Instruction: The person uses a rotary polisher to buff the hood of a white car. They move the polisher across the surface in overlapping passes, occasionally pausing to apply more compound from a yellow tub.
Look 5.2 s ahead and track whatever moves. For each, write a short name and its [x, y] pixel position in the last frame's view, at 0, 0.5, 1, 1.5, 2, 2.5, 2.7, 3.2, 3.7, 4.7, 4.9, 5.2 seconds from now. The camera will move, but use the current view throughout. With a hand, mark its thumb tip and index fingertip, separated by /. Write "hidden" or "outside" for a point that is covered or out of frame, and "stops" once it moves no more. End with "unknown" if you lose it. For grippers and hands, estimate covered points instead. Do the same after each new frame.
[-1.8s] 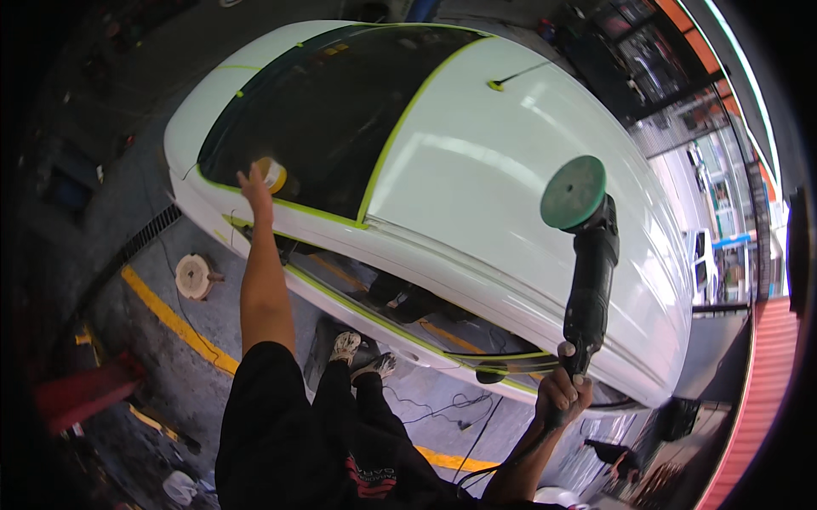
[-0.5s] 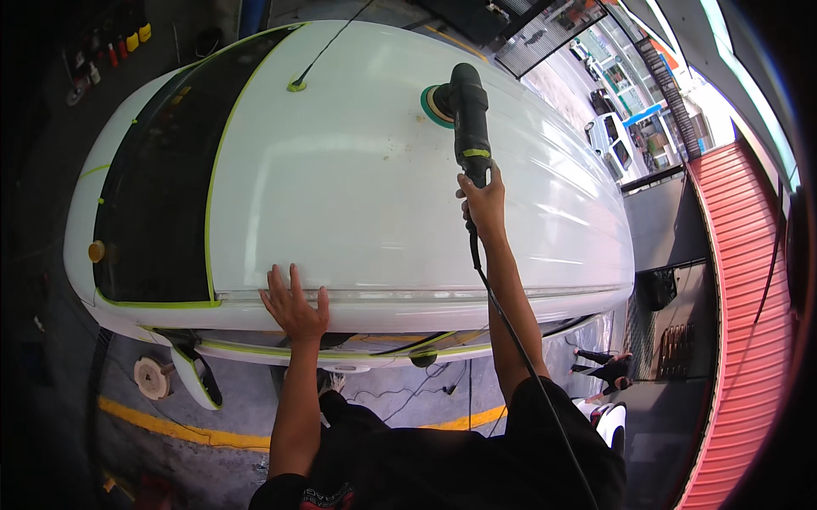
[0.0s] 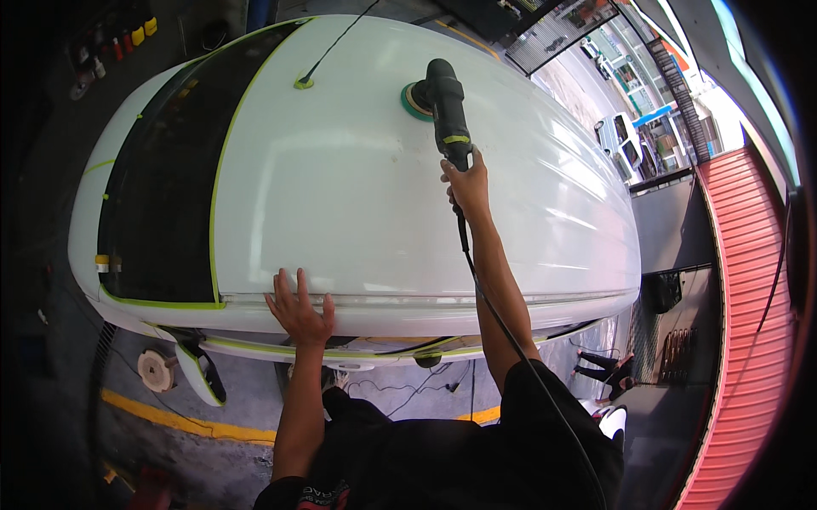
black rotary polisher with green pad: [448, 115] [452, 146] [442, 219] [461, 264] [524, 216] [475, 152] [447, 173] [497, 224] [489, 255] [408, 265] [477, 264] [479, 274]
left hand: [327, 296]/[300, 272] [320, 271]/[284, 257] [316, 271]/[282, 259] [306, 265]/[275, 254] [309, 269]/[281, 259] [313, 274]/[284, 263] [313, 272]/[283, 262] [311, 273]/[283, 263] [334, 270]/[309, 255] [424, 210]/[421, 185] [488, 218]/[489, 205] [503, 227]/[500, 211]
right hand: [445, 172]/[473, 152] [429, 228]/[439, 221] [417, 328]/[422, 313] [430, 357]/[439, 342] [494, 280]/[500, 277] [464, 222]/[470, 220] [450, 264]/[453, 256] [473, 309]/[478, 301] [459, 319]/[482, 303] [411, 351]/[437, 303] [464, 341]/[500, 301] [458, 344]/[496, 308]

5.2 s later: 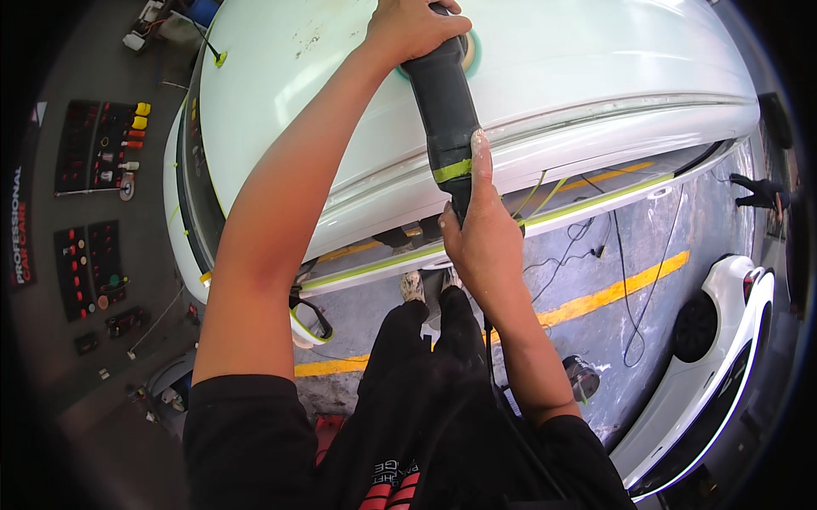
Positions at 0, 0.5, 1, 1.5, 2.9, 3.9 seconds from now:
black rotary polisher with green pad: [442, 99] [295, 178] [308, 179] [249, 239] [487, 86] [530, 71]
left hand: [454, 22]/[443, 7] [283, 117]/[281, 95] [295, 114]/[292, 95] [224, 197]/[222, 179] [485, 12]/outside [533, 3]/outside
right hand: [450, 215]/[484, 138] [346, 274]/[327, 213] [351, 283]/[338, 214] [313, 325]/[285, 280] [492, 225]/[533, 166] [526, 198]/[571, 151]

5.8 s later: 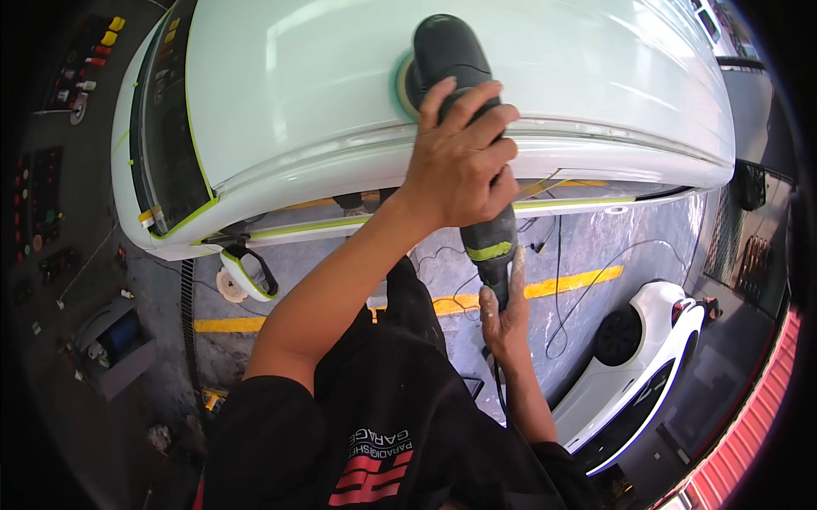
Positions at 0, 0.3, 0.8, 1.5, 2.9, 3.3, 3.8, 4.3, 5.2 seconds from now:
black rotary polisher with green pad: [468, 147] [278, 187] [438, 140] [660, 161] [688, 150] [658, 148] [563, 150] [655, 144] [538, 40]
left hand: [512, 168]/[509, 159] [286, 185]/[290, 168] [481, 175]/[484, 159] [662, 226]/[658, 220] [691, 205]/[688, 202] [659, 217]/[662, 210] [602, 239]/[610, 219] [662, 199]/[663, 194] [571, 120]/[573, 115]
right hand: [480, 287]/[518, 247] [349, 297]/[352, 241] [465, 278]/[497, 248] [634, 244]/[620, 253] [670, 222]/[658, 232] [633, 237]/[621, 246] [564, 266]/[578, 257] [634, 223]/[622, 235] [540, 165]/[544, 158]

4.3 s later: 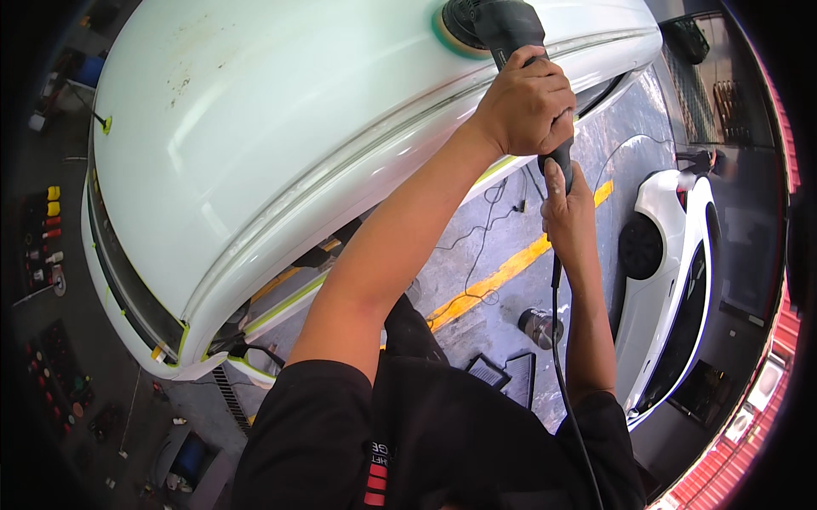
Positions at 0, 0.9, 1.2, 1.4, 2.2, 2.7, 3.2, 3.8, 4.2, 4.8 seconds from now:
black rotary polisher with green pad: [522, 61] [310, 60] [211, 152] [163, 210] [155, 169] [167, 143] [140, 219] [227, 72] [200, 113] [144, 229]
left hand: [563, 116]/[563, 109] [379, 116]/[382, 107] [269, 191]/[267, 168] [206, 230]/[201, 204] [189, 176]/[190, 154] [200, 161]/[205, 141] [156, 222]/[160, 199] [273, 86]/[277, 73] [237, 134]/[246, 117] [166, 230]/[170, 210]
right hand: [545, 161]/[546, 179] [380, 179]/[395, 162] [295, 245]/[317, 204] [246, 277]/[258, 231] [226, 242]/[214, 182] [230, 235]/[226, 172] [204, 272]/[184, 223] [282, 166]/[302, 109] [249, 217]/[267, 154] [213, 287]/[194, 235]

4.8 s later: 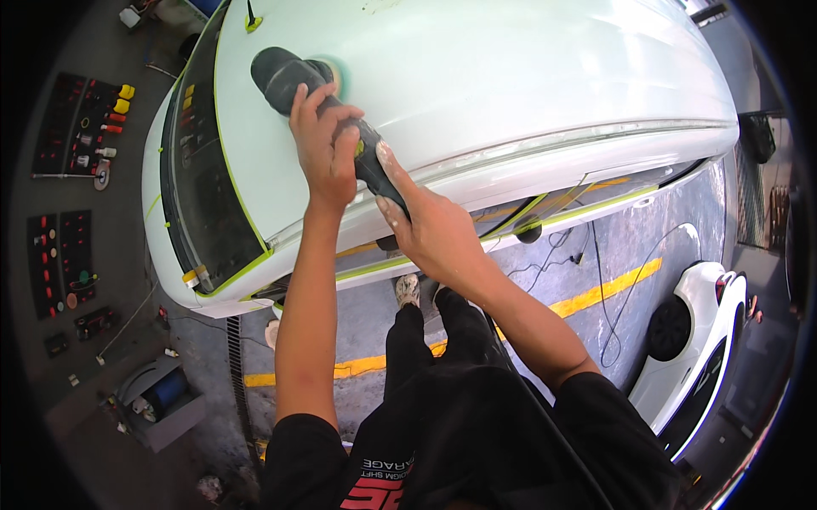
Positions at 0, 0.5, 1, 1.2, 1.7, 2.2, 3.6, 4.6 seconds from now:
black rotary polisher with green pad: [325, 115] [508, 63] [555, 35] [480, 31] [372, 4] [285, 2] outside [328, 14]
left hand: [351, 128]/[360, 113] [552, 102]/[549, 93] [594, 69]/[586, 66] [527, 61]/[522, 57] [390, 75]/[363, 55] [318, 195]/[286, 185] stops
right hand: [384, 206]/[388, 146] [554, 171]/[570, 132] [587, 125]/[603, 103] [528, 124]/[548, 90] [433, 62]/[437, 25] [339, 36]/[344, 5] [354, 29]/outside [375, 88]/[391, 41]

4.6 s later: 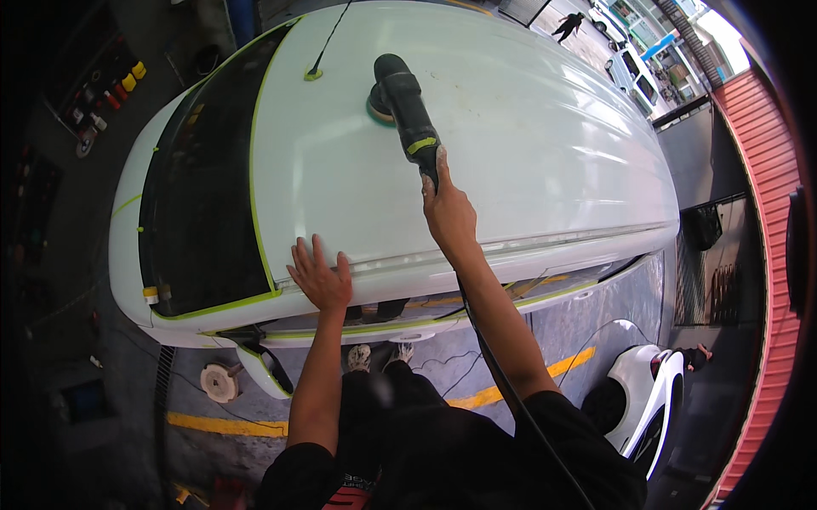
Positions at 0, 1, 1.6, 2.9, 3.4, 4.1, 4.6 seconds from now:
black rotary polisher with green pad: [407, 110] [491, 150] [364, 177] [306, 182] [469, 164] [354, 121] [357, 93]
left hand: [338, 255]/[313, 236] [333, 253]/[310, 235] [368, 164]/[326, 150] [327, 158]/[278, 141] [484, 162]/[457, 115] [378, 104]/[340, 82] [383, 80]/[346, 58]
right hand: [424, 182]/[443, 150] [479, 231]/[509, 205] [372, 267]/[398, 226] [558, 207]/[585, 196] [556, 208]/[581, 197] [527, 209]/[550, 195] [528, 212]/[547, 196]

